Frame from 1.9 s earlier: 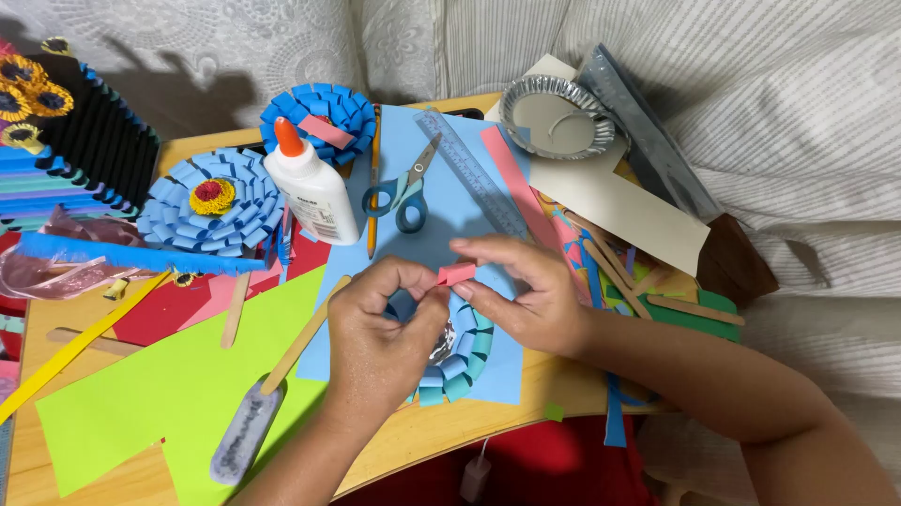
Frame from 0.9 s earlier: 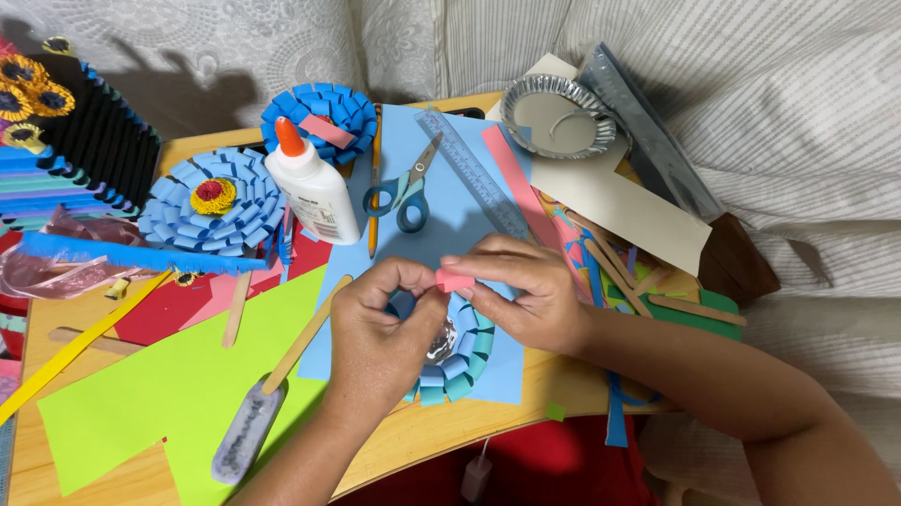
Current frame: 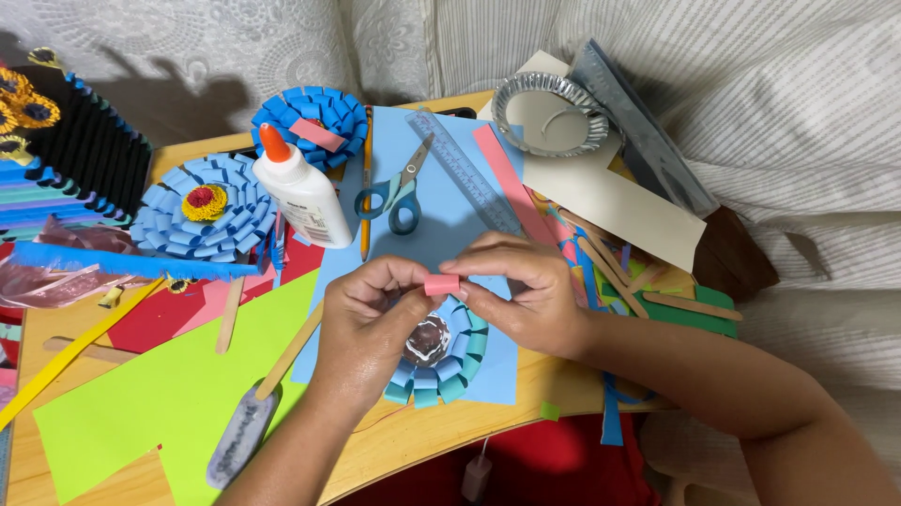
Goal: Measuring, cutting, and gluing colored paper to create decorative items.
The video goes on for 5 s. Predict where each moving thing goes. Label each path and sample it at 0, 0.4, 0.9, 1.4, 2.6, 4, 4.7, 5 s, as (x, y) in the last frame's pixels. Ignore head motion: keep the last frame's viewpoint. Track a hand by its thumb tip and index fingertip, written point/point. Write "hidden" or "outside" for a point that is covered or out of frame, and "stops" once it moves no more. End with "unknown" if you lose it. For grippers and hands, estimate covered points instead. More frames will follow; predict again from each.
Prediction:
small pink paper loop: (442, 284) (440, 291) (443, 265) (423, 285) (422, 303) (409, 306) stops
left hand: (438, 294)/(438, 291) (438, 295)/(438, 292) (436, 291)/(433, 284) (420, 292)/(429, 272) (404, 306)/(414, 306) (382, 298)/(394, 289) (381, 301)/(400, 300) (380, 300)/(399, 300)
right hand: (451, 283)/(447, 267) (453, 285)/(443, 276) (454, 276)/(445, 243) (440, 300)/(424, 254) (457, 293)/(443, 306) (456, 310)/(423, 323) (453, 313)/(422, 324) (447, 321)/(420, 325)

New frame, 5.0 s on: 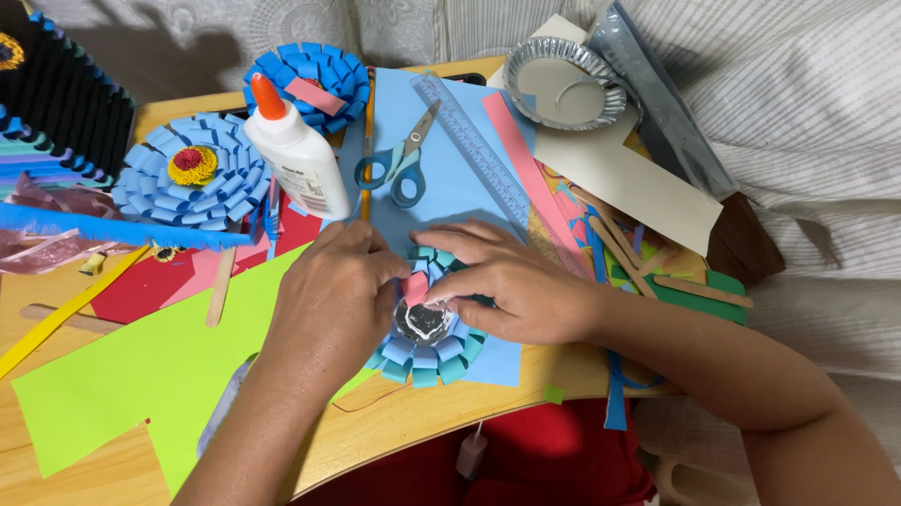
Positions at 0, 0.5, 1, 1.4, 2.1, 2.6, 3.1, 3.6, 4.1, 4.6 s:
left hand: (384, 280)/(404, 280) (375, 274)/(400, 268) (367, 275)/(396, 273) (398, 311)/(415, 314) (406, 310)/(411, 322) (398, 305)/(410, 305) (398, 307)/(407, 309) stops
right hand: (455, 303)/(426, 307) (453, 306)/(426, 306) (455, 298)/(435, 306) (457, 301)/(435, 305) (467, 285)/(438, 288) (471, 269)/(426, 244) (466, 266)/(438, 263) (464, 277)/(427, 269) (456, 283)/(428, 278) (426, 284)/(419, 276)

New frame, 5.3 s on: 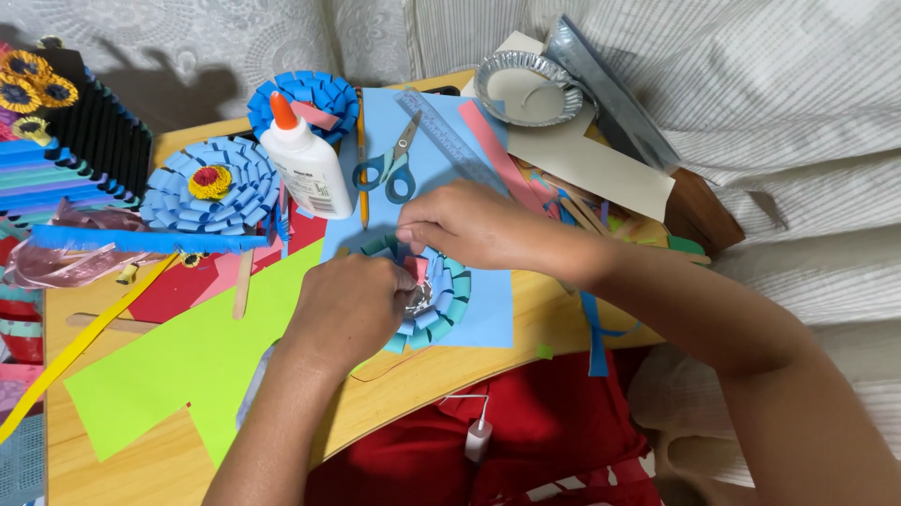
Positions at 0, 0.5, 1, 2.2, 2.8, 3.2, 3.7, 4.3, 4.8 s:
left hand: (399, 294)/(406, 296) (397, 294)/(406, 297) (397, 296)/(401, 304) (392, 292)/(405, 292) (392, 290)/(411, 293) (399, 293)/(419, 294) (401, 294)/(419, 294) (395, 292)/(413, 290) (366, 265)/(389, 257)
right hand: (407, 230)/(407, 249) (414, 262)/(396, 253) (415, 265)/(382, 255) (439, 220)/(422, 234) (454, 241)/(423, 255) (454, 245)/(422, 262) (451, 249)/(423, 267) (452, 245)/(418, 261) (452, 235)/(423, 244)

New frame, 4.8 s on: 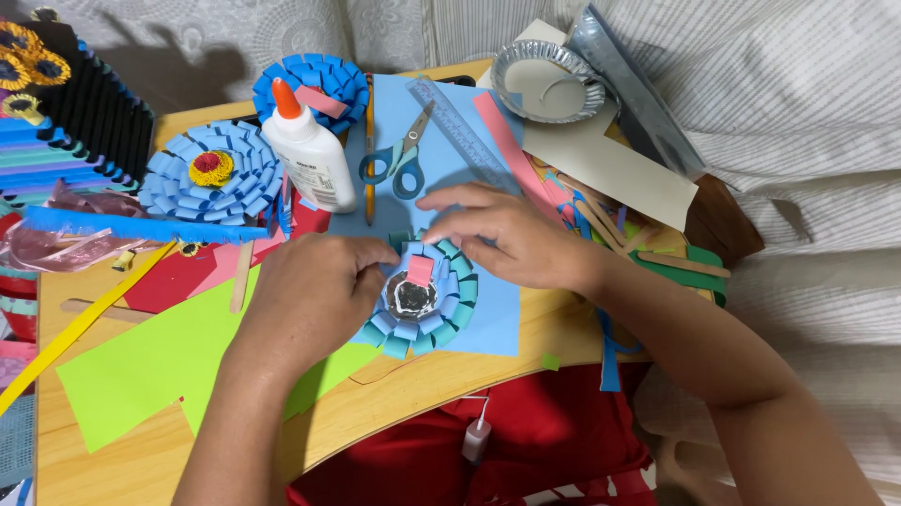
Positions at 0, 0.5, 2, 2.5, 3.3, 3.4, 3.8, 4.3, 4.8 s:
small pink paper loop: (420, 270) (420, 269) (436, 278) stops
left hand: (369, 266)/(394, 257) (371, 269)/(395, 258) (356, 245)/(371, 217) (356, 229)/(352, 203) (347, 245)/(358, 223) (347, 245)/(357, 225) (337, 252)/(337, 254) (353, 251)/(347, 253) (346, 241)/(349, 233)
right hand: (460, 237)/(429, 245) (450, 262)/(430, 276) (476, 226)/(437, 224) (474, 225)/(440, 222) (473, 252)/(441, 271) (472, 252)/(441, 270) (543, 130)/(568, 128) (616, 58)/(611, 115) (623, 60)/(617, 81)

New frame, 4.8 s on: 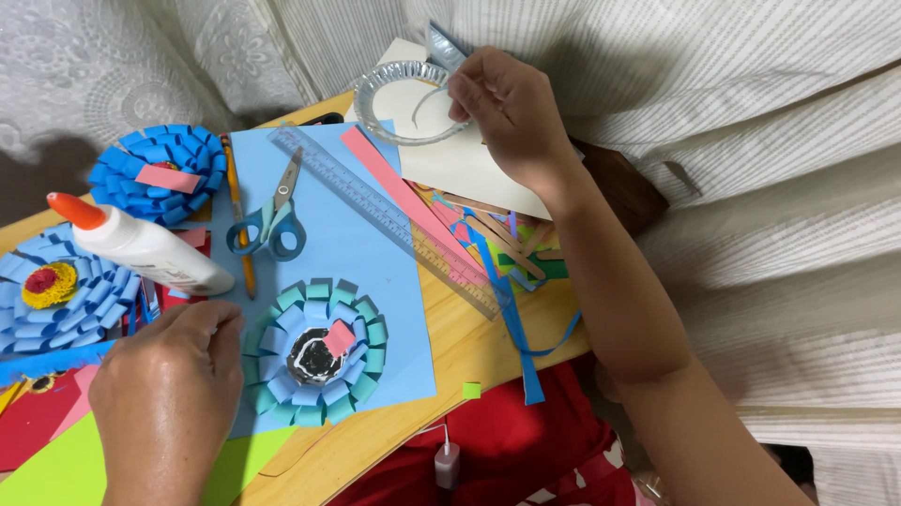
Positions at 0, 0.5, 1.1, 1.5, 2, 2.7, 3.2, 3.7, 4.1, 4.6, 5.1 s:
small pink paper loop: (338, 337) (338, 337) (338, 337) (338, 337) (332, 342) (334, 344) (323, 328) (319, 338) (301, 320) (288, 295) (372, 174)
long pink paper strip: (408, 201) (408, 201) (395, 201) (372, 181) (364, 213) stops
left hand: (225, 327)/(228, 317) (239, 321)/(235, 305) (256, 321)/(255, 313) (281, 352)/(297, 344) (292, 371)/(311, 376) (298, 364)/(318, 367) (295, 361)/(307, 357) (309, 355)/(312, 330) (290, 325)/(292, 322) (287, 316)/(293, 319) (85, 385)/(84, 377)
right hand: (454, 82)/(458, 101) (414, 183)/(421, 182) (405, 201)/(391, 175) (396, 185)/(380, 156) (339, 351)/(317, 320) (340, 352)/(330, 333) (331, 323)/(334, 319) (323, 336)/(327, 330) (307, 329)/(314, 319) (305, 306)/(313, 293) (380, 167)/(382, 166)

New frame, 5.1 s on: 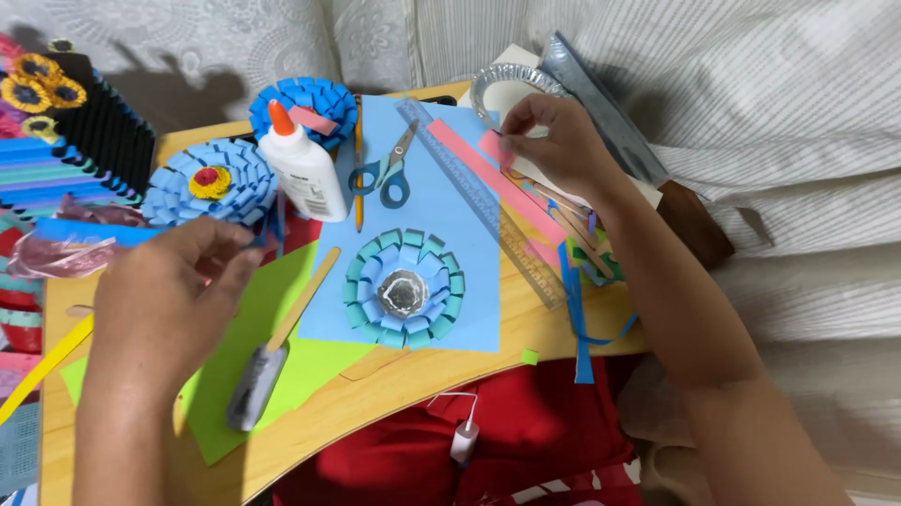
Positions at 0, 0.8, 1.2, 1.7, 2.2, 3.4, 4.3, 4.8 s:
small pink paper loop: (496, 148) (502, 176) (505, 188) stops
teal and blue paper flower: (404, 290) (404, 290) (404, 290) (404, 290) (404, 290) (377, 286) (369, 321) (369, 321)
lime green paper sheet: (232, 344) (216, 358) (198, 368) (158, 316) (341, 187) (605, 112) (609, 124) (618, 130)
left hand: (252, 256)/(247, 252) (221, 337)/(180, 343) (157, 330)/(154, 318) (41, 314)/(23, 347) (228, 190)/(235, 180) (492, 283)/(473, 256) (492, 295)/(488, 260) (534, 313)/(523, 271)
right hand: (504, 143)/(507, 142) (447, 232)/(445, 211) (458, 252)/(439, 231) (461, 251)/(439, 232) (482, 232)/(484, 225) (629, 141)/(625, 117) (642, 135)/(641, 110) (637, 147)/(627, 123)

